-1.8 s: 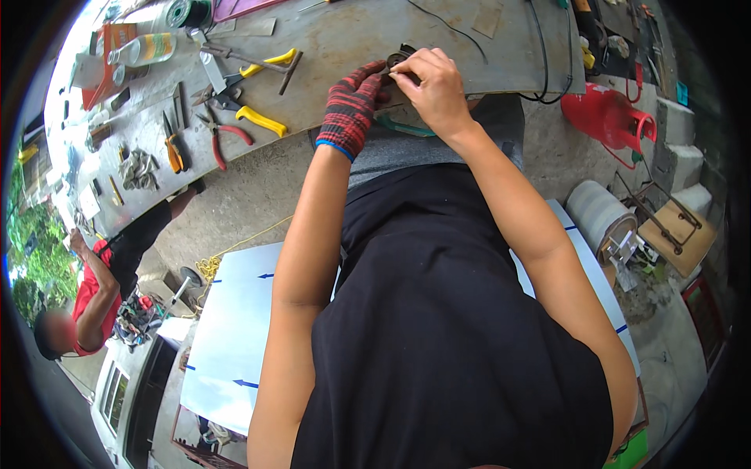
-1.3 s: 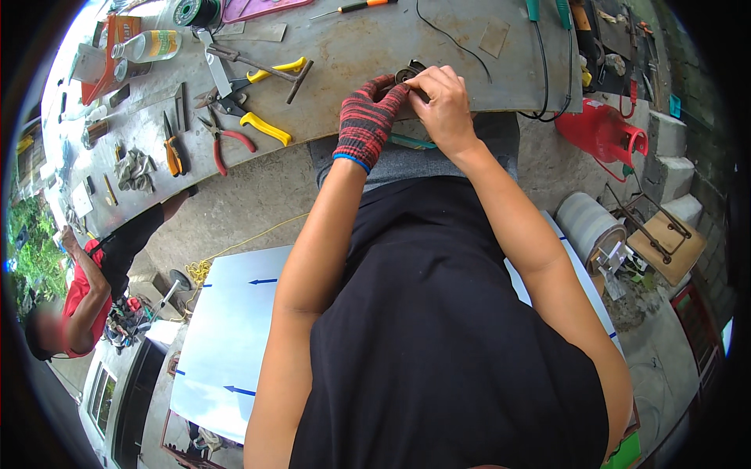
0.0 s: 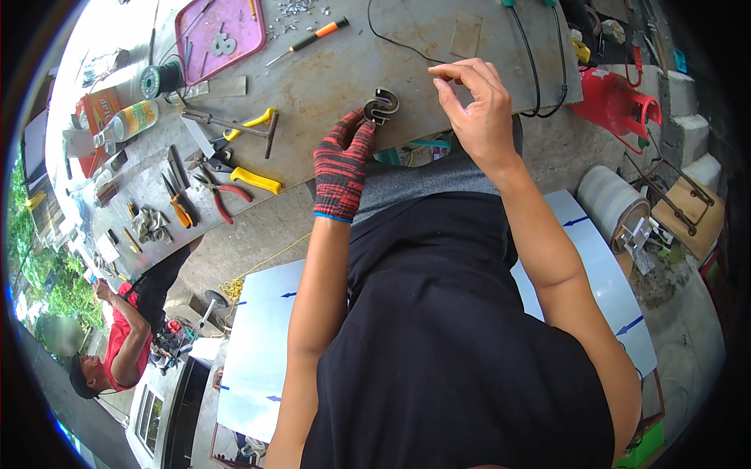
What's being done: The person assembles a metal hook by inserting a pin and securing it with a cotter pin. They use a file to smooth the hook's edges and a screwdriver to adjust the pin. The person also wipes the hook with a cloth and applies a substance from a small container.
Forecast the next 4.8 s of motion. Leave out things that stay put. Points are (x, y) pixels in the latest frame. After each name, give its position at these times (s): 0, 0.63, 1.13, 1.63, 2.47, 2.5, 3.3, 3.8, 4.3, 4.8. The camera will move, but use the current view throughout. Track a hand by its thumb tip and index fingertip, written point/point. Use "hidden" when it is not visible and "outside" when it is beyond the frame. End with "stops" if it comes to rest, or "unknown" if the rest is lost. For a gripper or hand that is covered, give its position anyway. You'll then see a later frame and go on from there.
left hand: (371, 125)/(364, 113) (379, 120)/(371, 108) (385, 119)/(375, 108) (387, 118)/(377, 108) (383, 118)/(375, 107) (383, 118)/(376, 107) (383, 119)/(376, 108) (377, 116)/(368, 107) stops
right hand: (441, 84)/(438, 75) (360, 12)/(358, 7) (343, 8)/(347, 2) outside (387, 45)/(386, 39) (384, 42)/(382, 37) (398, 67)/(396, 58) (407, 113)/(407, 105) (395, 123)/(394, 118) (387, 122)/(391, 120)

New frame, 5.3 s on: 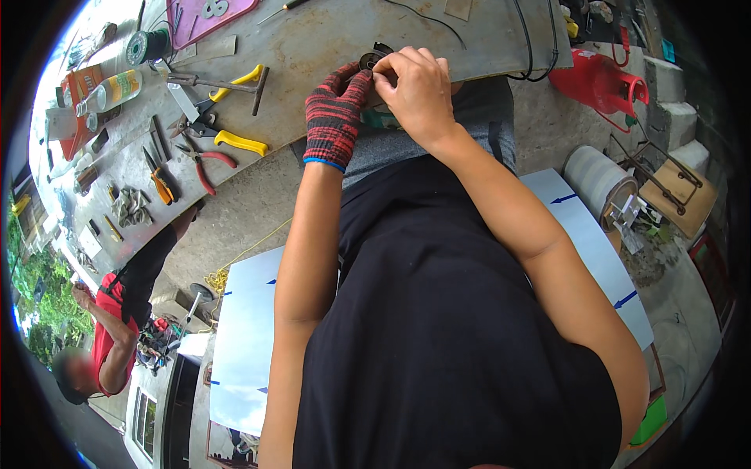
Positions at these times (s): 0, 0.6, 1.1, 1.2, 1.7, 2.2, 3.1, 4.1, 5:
thin metal applicator brush: hidden hidden hidden hidden hidden hidden (399, 77) (372, 70) (419, 60)
right hand: (379, 76)/(382, 73) (431, 73)/(427, 66) outside outside outside outside (431, 96)/(422, 81) (392, 95)/(383, 75) (451, 80)/(444, 66)

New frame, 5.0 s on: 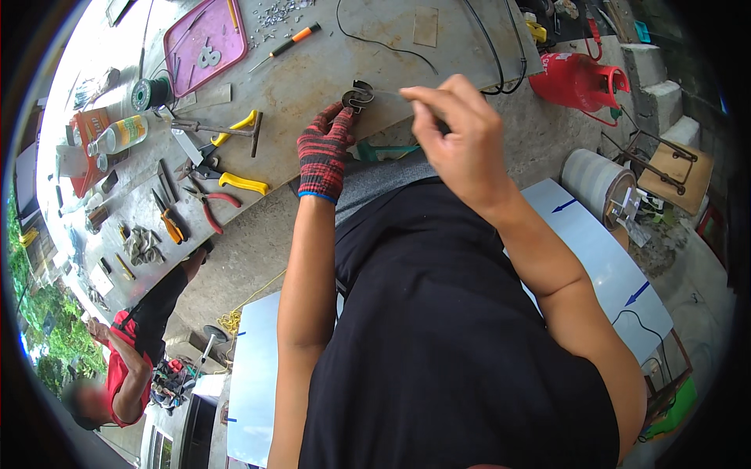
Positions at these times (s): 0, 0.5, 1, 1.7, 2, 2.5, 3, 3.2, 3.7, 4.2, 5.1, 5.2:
thin metal applicator brush: (388, 93) (392, 101) (366, 116) (356, 112) (363, 107) (361, 109) (388, 70) hidden hidden hidden hidden outside
left hand: (347, 109)/(343, 105) (343, 116)/(340, 110) (348, 110)/(342, 105) (346, 107)/(339, 102) (345, 107)/(339, 103) (343, 108)/(338, 104) (344, 111)/(340, 106) (344, 112)/(340, 106) (347, 115)/(344, 108) (348, 112)/(344, 108) (338, 114)/(333, 109) (336, 118)/(331, 114)
right hand: (419, 106)/(409, 94) (429, 114)/(418, 99) (397, 141)/(382, 124) (379, 136)/(369, 120) (390, 125)/(378, 112) (390, 127)/(377, 112) (429, 88)/(421, 70) (446, 4)/outside outside outside (473, 19)/(476, 6) (499, 14)/(502, 5)

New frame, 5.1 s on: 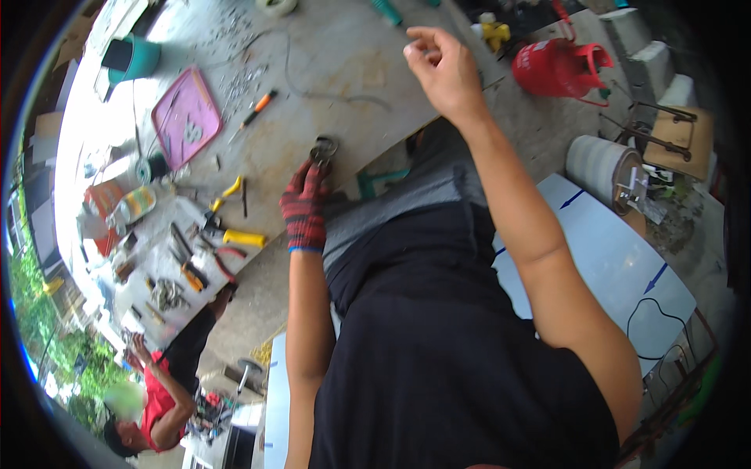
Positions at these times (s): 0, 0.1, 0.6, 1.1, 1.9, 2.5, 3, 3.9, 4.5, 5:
curved S-shaped metal piece: (323, 150) (322, 152) (319, 163) (317, 177) (326, 162) (327, 138) stops
wooden-handled soldering iron with bent tip: hidden hidden outside outside outside (372, 185) (369, 190) stops
left hand: (313, 166)/(312, 159) (313, 169)/(311, 163) (305, 182)/(304, 177) (306, 199)/(302, 195) (315, 183)/(313, 178) (317, 152)/(318, 148) stops
right hand: (410, 48)/(412, 33) (438, 34)/(441, 21) outside outside outside (425, 218)/(407, 180) (416, 222)/(397, 182) (418, 221)/(394, 184) (413, 224)/(393, 185) (410, 224)/(393, 184)

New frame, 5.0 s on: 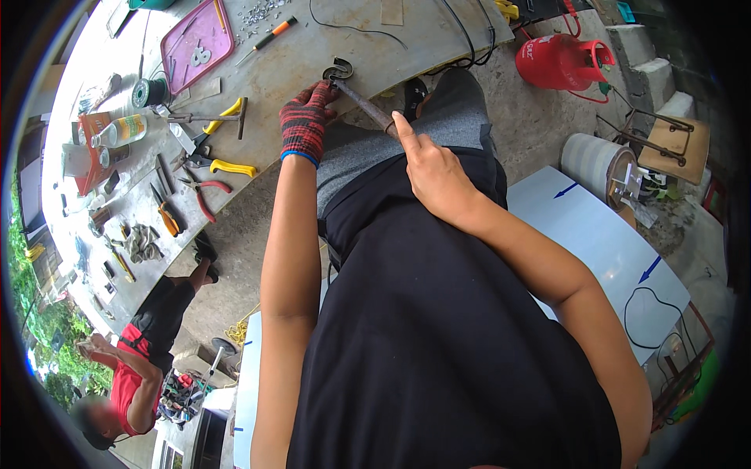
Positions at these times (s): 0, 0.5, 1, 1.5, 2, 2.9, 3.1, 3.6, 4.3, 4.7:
wooden-handled soldering iron with bent tip: (374, 113) (373, 112) (373, 113) (374, 112) (376, 112) (400, 104) (402, 99) (412, 98) (437, 73) (424, 88)
left hand: (326, 82)/(328, 85) (326, 82)/(327, 85) (327, 82)/(328, 86) (326, 81)/(328, 85) (327, 84)/(328, 86) (323, 90)/(324, 94) (323, 89)/(324, 92) (321, 91)/(313, 89) (326, 89)/(342, 63) (332, 105)/(311, 74)
right hand: (417, 162)/(403, 113) (417, 161)/(403, 113) (419, 162)/(403, 114) (413, 162)/(402, 113) (418, 164)/(406, 114) (439, 157)/(431, 105) (438, 154)/(432, 105) (444, 153)/(441, 103) (474, 130)/(463, 82) (471, 135)/(452, 88)

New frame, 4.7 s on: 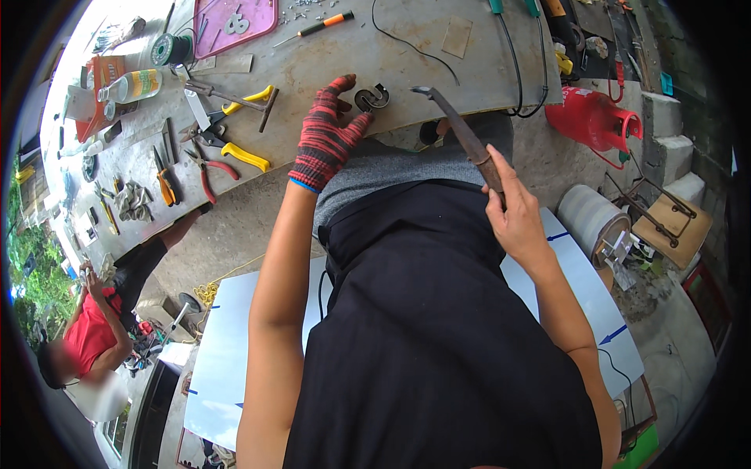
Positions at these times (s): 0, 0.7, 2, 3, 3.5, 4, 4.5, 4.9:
wooden-handled soldering iron with bent tip: (465, 135) (432, 139) (429, 134) (431, 130) (431, 129) (431, 128) (436, 131) (480, 123)
left hand: (365, 117)/(352, 78) (382, 125)/(366, 85) (383, 83)/(373, 86) (387, 83)/(370, 82) (388, 82)/(368, 83) (383, 83)/(367, 82) (381, 79)/(366, 82) (377, 80)/(364, 84)
right hand: (493, 194)/(493, 147) (460, 195)/(459, 148) (459, 186)/(454, 142) (467, 178)/(456, 137) (468, 177)/(456, 136) (469, 175)/(456, 133) (470, 177)/(462, 133) (495, 185)/(501, 139)

